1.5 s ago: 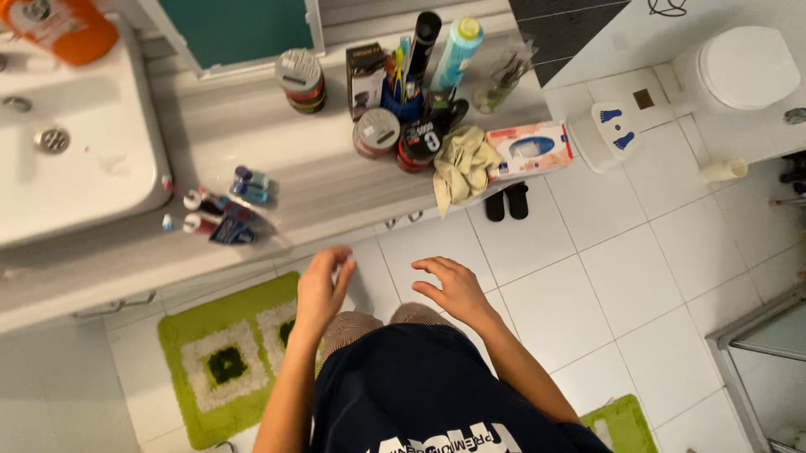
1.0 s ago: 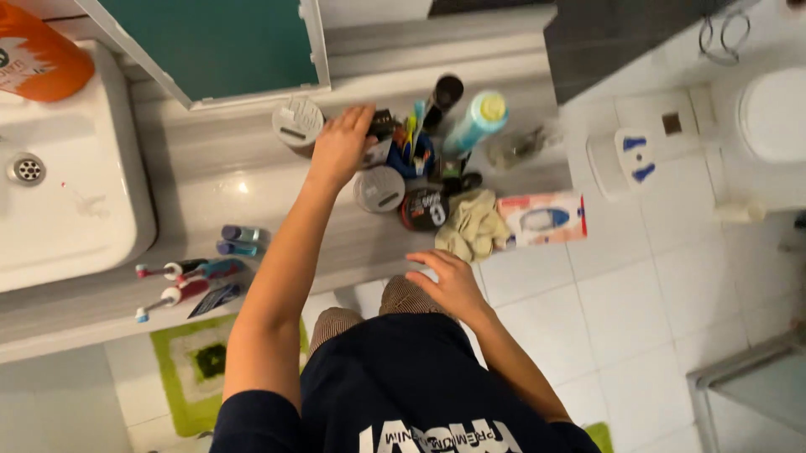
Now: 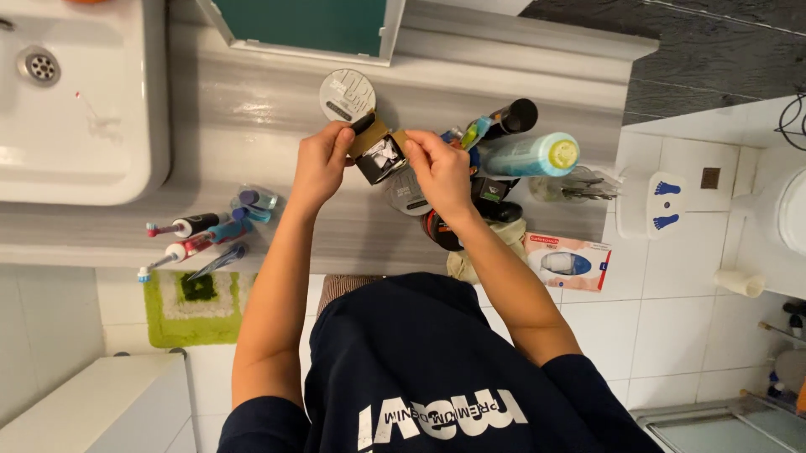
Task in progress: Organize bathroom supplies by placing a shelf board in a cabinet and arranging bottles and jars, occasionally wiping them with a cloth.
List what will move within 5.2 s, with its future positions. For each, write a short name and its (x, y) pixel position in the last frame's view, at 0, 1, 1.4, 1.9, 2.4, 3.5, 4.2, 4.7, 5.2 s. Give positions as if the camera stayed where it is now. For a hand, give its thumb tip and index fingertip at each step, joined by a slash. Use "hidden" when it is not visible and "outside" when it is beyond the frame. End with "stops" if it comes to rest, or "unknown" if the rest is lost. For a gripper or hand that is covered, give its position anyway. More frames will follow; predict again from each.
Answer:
black and white trimmer box: (378, 156) (331, 186) (326, 189) (353, 198) (355, 199) (360, 208) (349, 211) (353, 267) (349, 323)
left hand: (351, 129)/(356, 133) (317, 153)/(319, 132) (297, 156)/(310, 152) (358, 215)/(342, 185) (357, 219)/(344, 185) (367, 226)/(364, 206) (366, 222)/(330, 190) (372, 261)/(314, 218) (373, 307)/(312, 267)
right hand: (407, 143)/(408, 130) (341, 128)/(337, 124) (345, 170)/(343, 156) (371, 208)/(369, 195) (369, 212)/(372, 201) (372, 206)/(379, 194) (369, 213)/(356, 187) (367, 250)/(358, 231) (373, 293)/(373, 281)

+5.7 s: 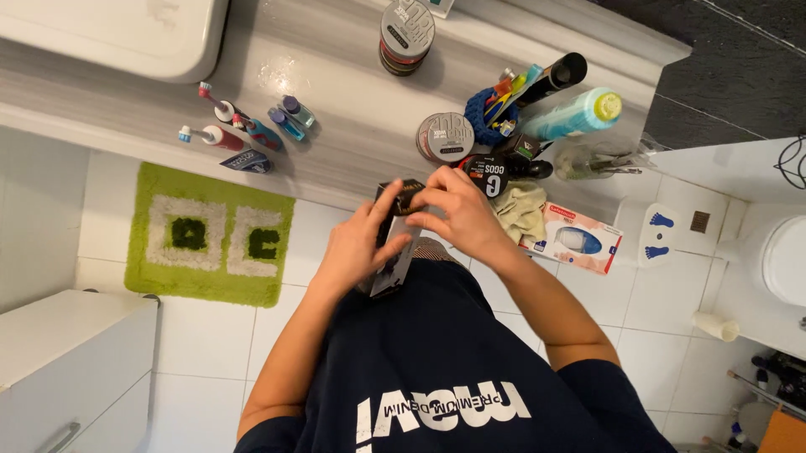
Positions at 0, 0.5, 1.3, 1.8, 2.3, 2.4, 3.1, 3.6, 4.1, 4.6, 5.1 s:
black and white trimmer box: (393, 239) (405, 249) (419, 242) (433, 234) (426, 234) (427, 233) (434, 228) (425, 229) (397, 246) (376, 271) (332, 380)
left hand: (408, 237)/(392, 178) (419, 249)/(408, 193) (433, 242)/(426, 187) (443, 244)/(439, 191) (440, 238)/(432, 186) (441, 238)/(433, 185) (444, 236)/(438, 185) (437, 238)/(432, 185) (408, 223)/(394, 195) (365, 247)/(353, 233) (297, 377)/(288, 356)
right hand: (412, 222)/(419, 202) (425, 234)/(434, 219) (444, 223)/(448, 213) (451, 231)/(465, 222) (445, 225)/(461, 215) (447, 224)/(461, 213) (449, 222)/(461, 202) (445, 212)/(455, 204) (420, 218)/(409, 193) (374, 251)/(369, 227) (310, 350)/(297, 344)

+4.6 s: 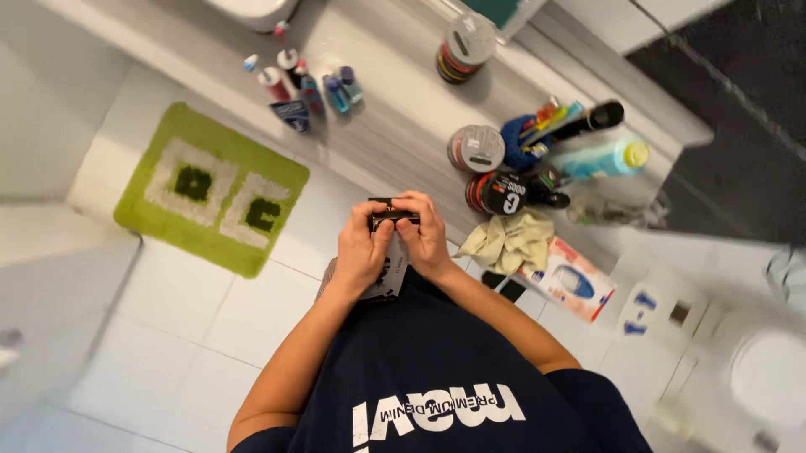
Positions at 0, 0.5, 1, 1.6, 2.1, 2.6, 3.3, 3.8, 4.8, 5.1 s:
black and white trimmer box: (390, 245) (319, 338) outside outside outside outside outside outside outside outside
left hand: (386, 220)/(378, 204) (284, 326)/(280, 306) outside outside outside outside outside outside outside outside
right hand: (396, 223)/(395, 201) (306, 303)/(292, 296) outside outside outside outside outside outside outside outside

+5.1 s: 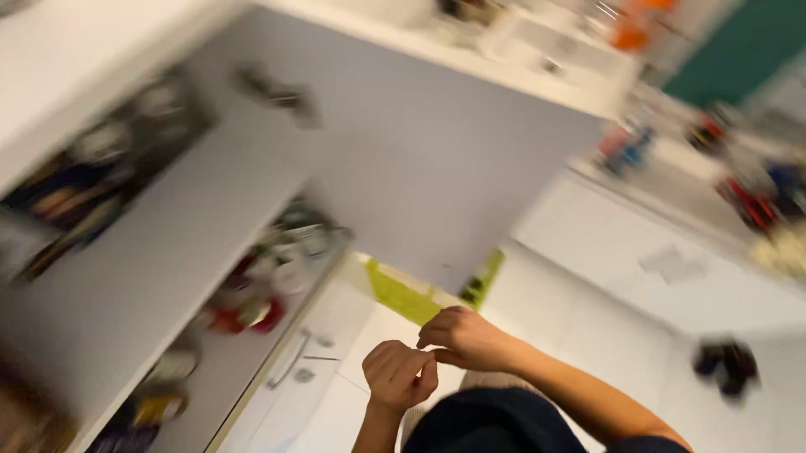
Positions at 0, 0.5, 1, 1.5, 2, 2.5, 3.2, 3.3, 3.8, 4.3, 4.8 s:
black spray can: hidden outside outside outside outside outside (751, 168) stops
pale yellow cloth: (781, 249) (781, 249) (781, 249) (781, 249) (781, 249) (781, 249) (781, 249) (781, 249) (781, 249) outside outside
left hand: (428, 349)/(428, 353) (688, 300)/(678, 304) (778, 218)/(779, 210) outside outside outside (779, 212)/(768, 157) (772, 215)/(753, 157) outside outside outside
right hand: (434, 355)/(425, 341) (680, 340)/(676, 327) outside outside outside outside outside outside outside outside outside

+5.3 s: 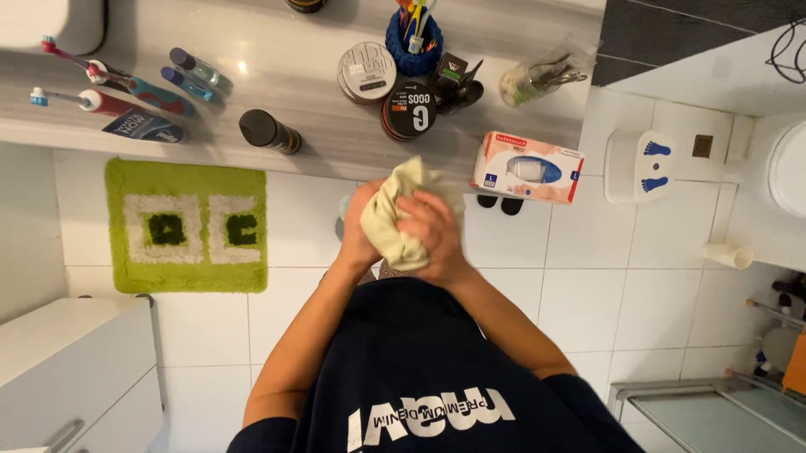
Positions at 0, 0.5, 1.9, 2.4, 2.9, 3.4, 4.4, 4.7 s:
black spray can: (270, 131) (270, 131) (270, 131) (259, 135) (157, 441) outside outside outside
light blue bottle with yellow cap: (349, 206) (339, 230) (314, 249) (219, 345) outside outside outside outside
pale yellow cloth: (403, 214) (400, 216) (447, 144) stops
left hand: (408, 224)/(392, 186) (411, 241)/(401, 202) (354, 261)/(308, 217) (273, 322)/(198, 328) outside outside outside outside
right hand: (400, 254)/(414, 224) (399, 242)/(402, 211) (441, 176)/(444, 138) (258, 156)/(261, 117) (200, 404)/(171, 382) outside outside outside

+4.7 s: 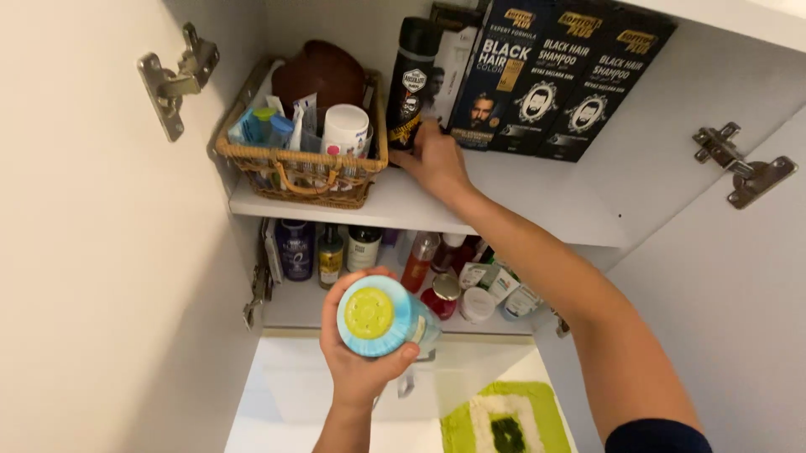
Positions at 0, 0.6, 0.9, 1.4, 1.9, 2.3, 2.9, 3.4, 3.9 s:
black spray can: (411, 86) (402, 61) (402, 60) (416, 64) (416, 64) (416, 64) (416, 64) (416, 64) hidden
light blue bottle with yellow cap: (385, 318) (373, 302) (375, 300) (418, 264) (631, 141) (618, 117) (619, 115) (595, 164) (595, 164)
left hand: (416, 345)/(362, 273) (394, 327)/(344, 256) (394, 325)/(343, 256) (424, 272)/(375, 199) (519, 202)/(483, 153) (511, 203)/(480, 169) (507, 207)/(476, 176) (525, 266)/(521, 252) outside
right hand: (394, 155)/(421, 138) (399, 136)/(400, 114) (404, 133)/(386, 105) (457, 308)/(443, 228) (571, 186)/(637, 158) (564, 157)/(628, 143) (561, 163)/(626, 160) (557, 301)/(596, 295) outside

